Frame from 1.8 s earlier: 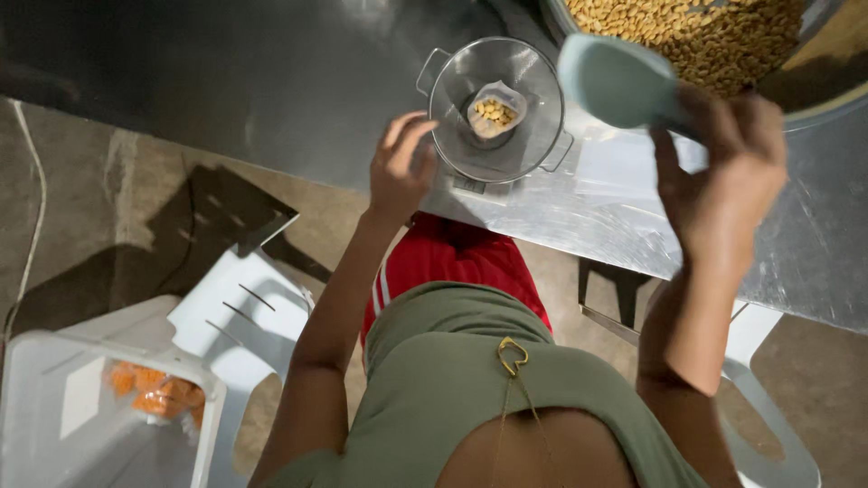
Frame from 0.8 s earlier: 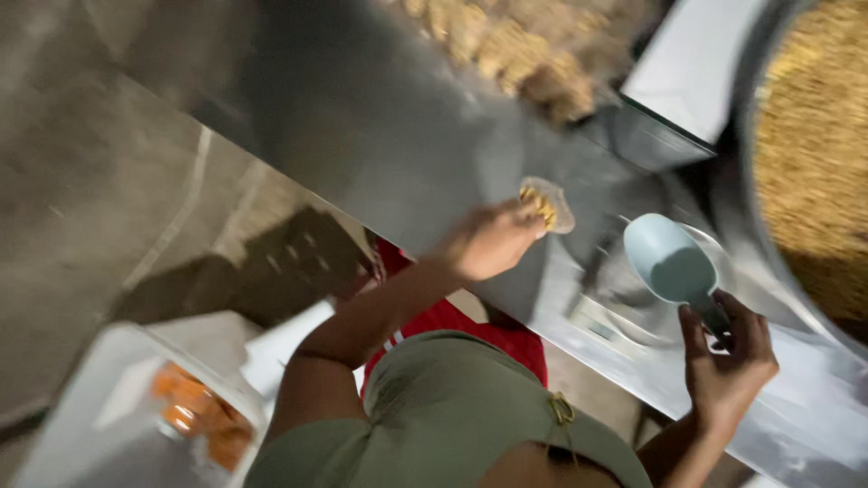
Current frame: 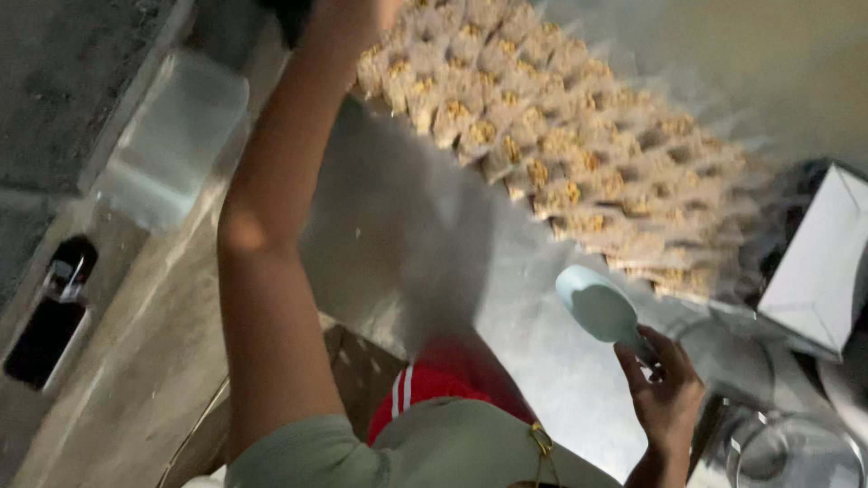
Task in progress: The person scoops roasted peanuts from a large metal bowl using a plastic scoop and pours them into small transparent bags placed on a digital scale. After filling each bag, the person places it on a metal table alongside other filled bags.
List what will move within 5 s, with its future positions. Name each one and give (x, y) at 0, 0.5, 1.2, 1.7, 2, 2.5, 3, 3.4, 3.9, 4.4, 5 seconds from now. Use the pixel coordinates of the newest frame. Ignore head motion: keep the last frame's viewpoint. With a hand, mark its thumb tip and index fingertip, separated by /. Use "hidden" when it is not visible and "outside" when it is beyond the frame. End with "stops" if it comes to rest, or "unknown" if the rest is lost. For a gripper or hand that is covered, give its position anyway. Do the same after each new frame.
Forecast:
light blue plastic scoop: (601, 308) (591, 303) (664, 378) outside outside outside outside outside outside outside outside
small clear peanut bag: (492, 170) (390, 31) hidden hidden hidden hidden hidden hidden hidden hidden hidden
small clear peanut bag: hidden hidden hidden hidden hidden outside outside outside outside (854, 436) outside
left hand: (402, 64)/(406, 59) (380, 38)/(381, 37) (579, 357)/(582, 340) outside outside outside outside outside outside (863, 448)/(843, 431) (861, 386)/outside
right hand: (622, 348)/(642, 327) (609, 339)/(629, 319) (673, 425)/(705, 405) outside outside outside outside outside outside outside outside

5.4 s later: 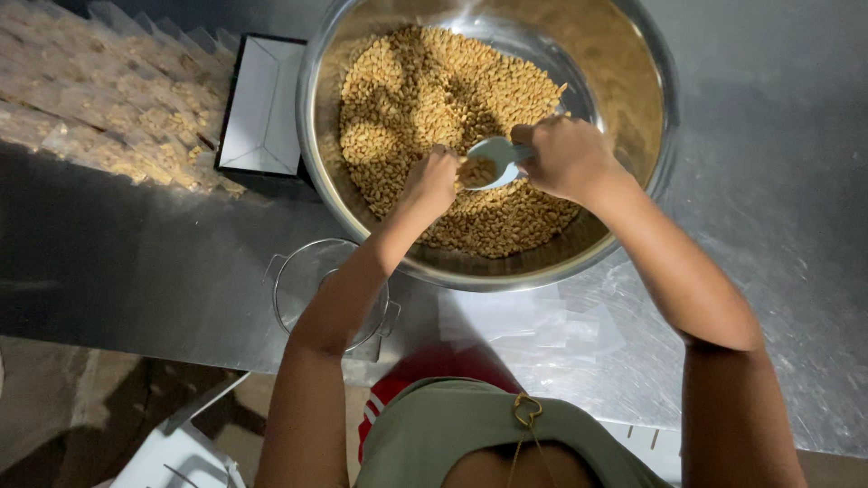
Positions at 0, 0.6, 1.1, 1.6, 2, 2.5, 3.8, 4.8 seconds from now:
light blue plastic scoop: (494, 163) (550, 146) (502, 171) (507, 193) (518, 195) (502, 180) (474, 183) (477, 186)
small clear peanut bag: (456, 183) (444, 229) (445, 225) (450, 238) (456, 231) (416, 266) (275, 326) (245, 294)
left hand: (442, 185)/(454, 166) (441, 234)/(439, 209) (442, 213)/(445, 189) (466, 202)/(464, 186) (469, 205)/(466, 179) (421, 244)/(427, 206) (332, 293)/(323, 249) (290, 270)/(282, 250)
right hand: (524, 167)/(523, 150) (538, 174)/(544, 166) (527, 198)/(529, 179) (544, 208)/(545, 183) (555, 215)/(559, 192) (527, 203)/(534, 190) (488, 198)/(501, 186) (491, 199)/(506, 188)

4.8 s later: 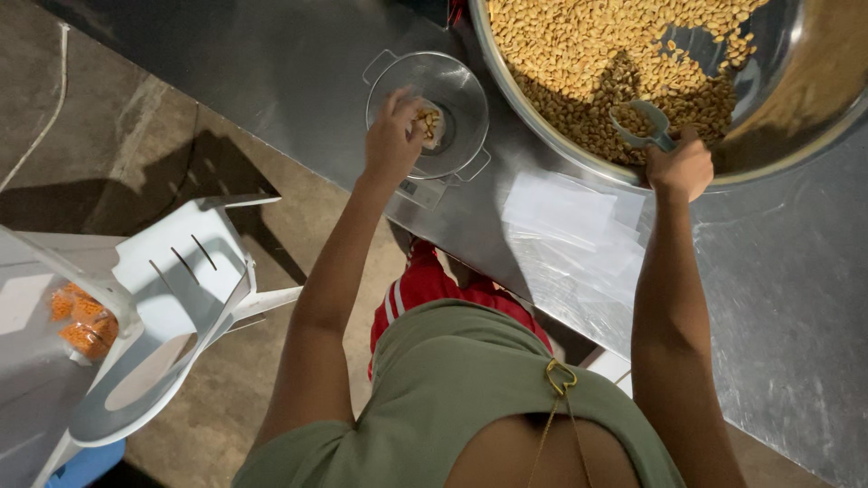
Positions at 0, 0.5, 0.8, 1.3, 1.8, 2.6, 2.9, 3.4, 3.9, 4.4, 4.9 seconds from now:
light blue plastic scoop: (643, 126) (656, 100) (640, 107) (485, 256) (487, 252) (492, 252) (491, 251) (503, 253) (491, 228) (318, 143) (232, 72)
small clear peanut bag: (427, 126) (383, 226) (383, 226) (383, 226) (383, 226) (383, 226) (383, 226) (383, 226) (295, 199) (41, 158) outside
left hand: (418, 124)/(419, 99) (351, 171)/(356, 148) (292, 197)/(293, 178) (320, 156)/(328, 141) (324, 169)/(330, 156) (324, 171)/(331, 162) (328, 173)/(334, 164) (366, 195)/(377, 181) (409, 189)/(408, 177) (235, 165)/(243, 149) outside
right hand: (649, 149)/(674, 143) (652, 131)/(682, 132) (635, 155)/(657, 155) (490, 301)/(515, 291) (492, 291)/(513, 279) (495, 293)/(517, 284) (492, 291)/(514, 282) (500, 296)/(524, 291) (482, 270)/(510, 262) (335, 191)/(361, 172) (244, 120)/(273, 103)

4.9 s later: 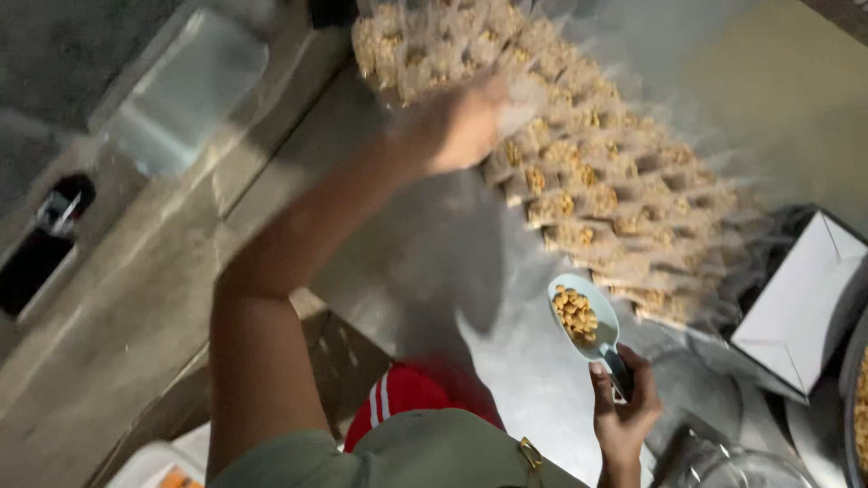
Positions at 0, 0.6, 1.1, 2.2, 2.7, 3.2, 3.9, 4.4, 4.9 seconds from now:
light blue plastic scoop: (586, 319) (556, 311) (613, 365) outside outside (725, 368) outside outside outside
small clear peanut bag: (515, 106) (432, 9) hidden hidden hidden hidden hidden hidden hidden
left hand: (485, 138)/(495, 117) (427, 22)/(433, 13) (497, 295)/(494, 292) outside outside outside outside outside outside
right hand: (597, 367)/(619, 354) (567, 353)/(587, 339) (614, 413)/(636, 405) outside outside (739, 379)/(764, 362) outside outside outside

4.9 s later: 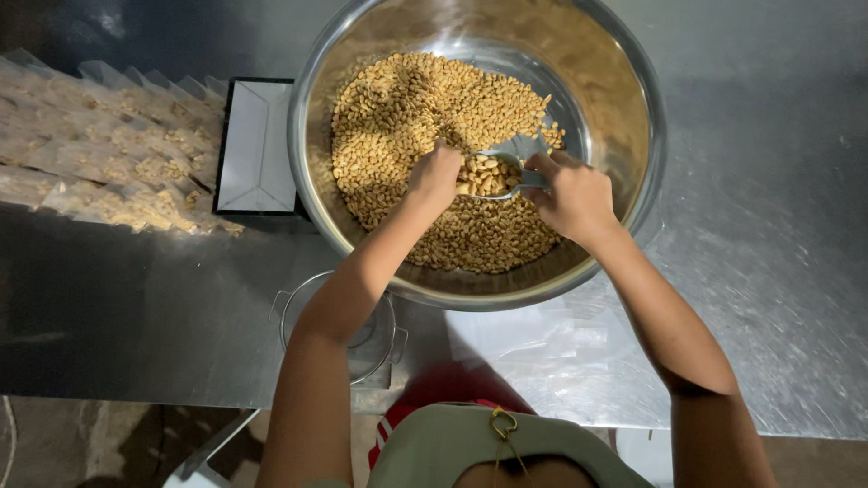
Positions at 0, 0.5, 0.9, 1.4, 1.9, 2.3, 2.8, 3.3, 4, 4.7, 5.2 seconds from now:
light blue plastic scoop: (494, 176) (493, 174) (491, 168) (555, 174) (459, 191) (479, 155) (489, 157) (562, 116) (473, 205) (458, 196) (456, 201)
small clear peanut bag: (457, 182) (455, 179) (455, 181) (421, 205) (398, 182) (433, 179) (451, 176) (431, 210) (441, 217) (427, 353) (367, 308)
left hand: (443, 177)/(442, 165) (446, 179)/(449, 170) (449, 180)/(460, 158) (413, 197)/(419, 175) (381, 183)/(391, 159) (433, 182)/(436, 163) (439, 181)/(446, 155) (425, 210)/(426, 185) (430, 229)/(433, 195) (428, 358)/(424, 330) (359, 329)/(348, 283)
right hand: (526, 193)/(529, 167) (524, 191)/(526, 163) (527, 174)/(520, 152) (566, 188)/(571, 181) (495, 208)/(480, 186) (527, 161)/(511, 141) (523, 158)/(515, 145) (599, 133)/(596, 109) (487, 226)/(482, 218) (479, 224)/(489, 210) (478, 219)/(483, 201)

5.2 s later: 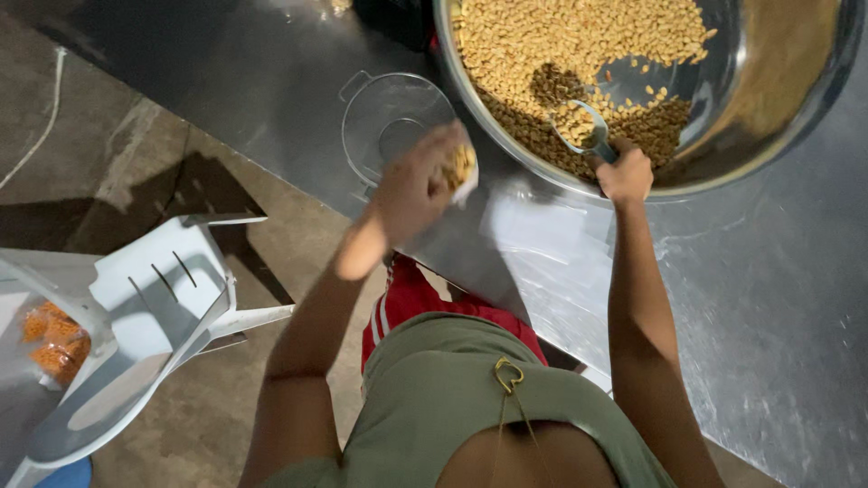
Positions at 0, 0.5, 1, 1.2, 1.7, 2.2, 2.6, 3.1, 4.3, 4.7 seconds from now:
small clear peanut bag: (460, 169) (413, 124) (409, 137) (408, 135) (408, 127) (410, 132) (410, 132) (408, 135) (413, 144) (409, 143)
left hand: (440, 185)/(457, 134) (420, 132)/(418, 96) (402, 134)/(403, 127) (397, 137)/(397, 128) (406, 119)/(412, 95) (408, 124)/(409, 109) (407, 120)/(407, 111) (405, 126)/(404, 114) (410, 143)/(408, 130) (407, 128)/(408, 127)

